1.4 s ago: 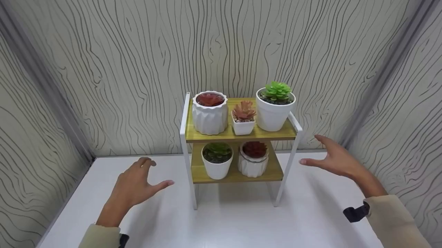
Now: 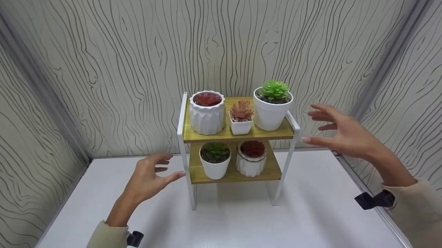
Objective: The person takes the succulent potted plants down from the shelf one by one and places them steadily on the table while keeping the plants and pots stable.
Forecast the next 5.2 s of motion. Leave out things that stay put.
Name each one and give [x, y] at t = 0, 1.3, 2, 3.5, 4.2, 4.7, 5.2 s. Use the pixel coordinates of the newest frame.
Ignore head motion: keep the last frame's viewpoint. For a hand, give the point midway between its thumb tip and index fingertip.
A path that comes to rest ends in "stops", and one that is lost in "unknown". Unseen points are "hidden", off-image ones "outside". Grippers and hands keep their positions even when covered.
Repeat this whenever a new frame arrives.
left hand: [185, 170] [194, 165] stops
right hand: [312, 128] [296, 108] [284, 105] [275, 108] [278, 106] [280, 106] [284, 108]

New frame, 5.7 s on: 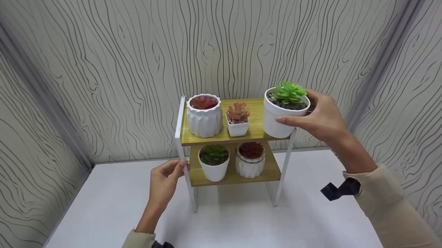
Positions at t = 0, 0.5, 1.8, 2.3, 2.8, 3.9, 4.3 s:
green succulent in large round white pot: [285, 111] [284, 119] [288, 148] [288, 163] [289, 173] [306, 184] [313, 181]
right hand: [288, 112] [287, 122] [291, 152] [291, 166] [292, 176] [308, 188] [315, 186]

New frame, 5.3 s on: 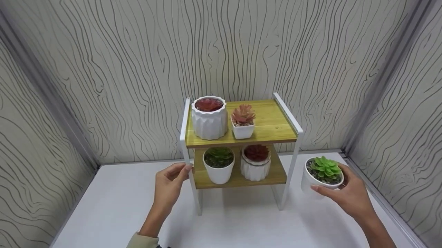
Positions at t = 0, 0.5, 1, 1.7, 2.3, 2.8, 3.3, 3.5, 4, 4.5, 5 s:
green succulent in large round white pot: [323, 176] [318, 176] [311, 173] [306, 173] [300, 175] stops
right hand: [327, 179] [322, 178] [315, 176] [310, 177] [303, 177] [303, 179] [305, 180] stops

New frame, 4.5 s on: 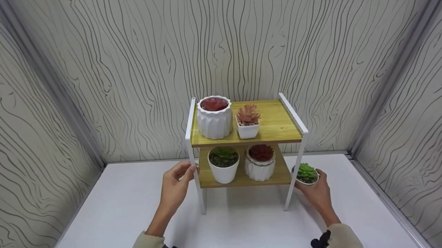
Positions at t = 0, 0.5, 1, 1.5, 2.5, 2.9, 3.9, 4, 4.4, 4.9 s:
right hand: [311, 180] [313, 180] [317, 177] [319, 176] [320, 172] [318, 168] [289, 149] [285, 147] [272, 141] [262, 132]

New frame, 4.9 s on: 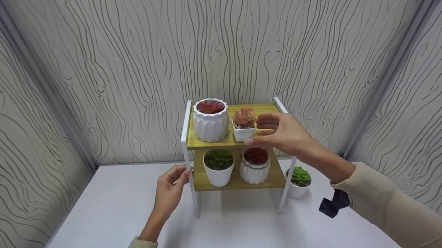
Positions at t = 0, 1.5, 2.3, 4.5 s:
pink succulent in small square white pot: [244, 125] [244, 124] [244, 125] [277, 145]
right hand: [258, 135] [240, 138] [241, 138] [274, 156]

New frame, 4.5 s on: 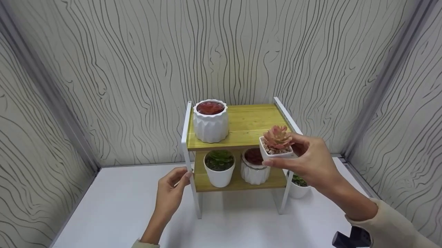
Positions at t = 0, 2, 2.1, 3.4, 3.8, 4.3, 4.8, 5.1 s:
pink succulent in small square white pot: [277, 145] [303, 184] [305, 185] [320, 193] [326, 192] [325, 190] stops
right hand: [275, 156] [302, 191] [303, 192] [320, 198] [328, 197] [326, 196] stops

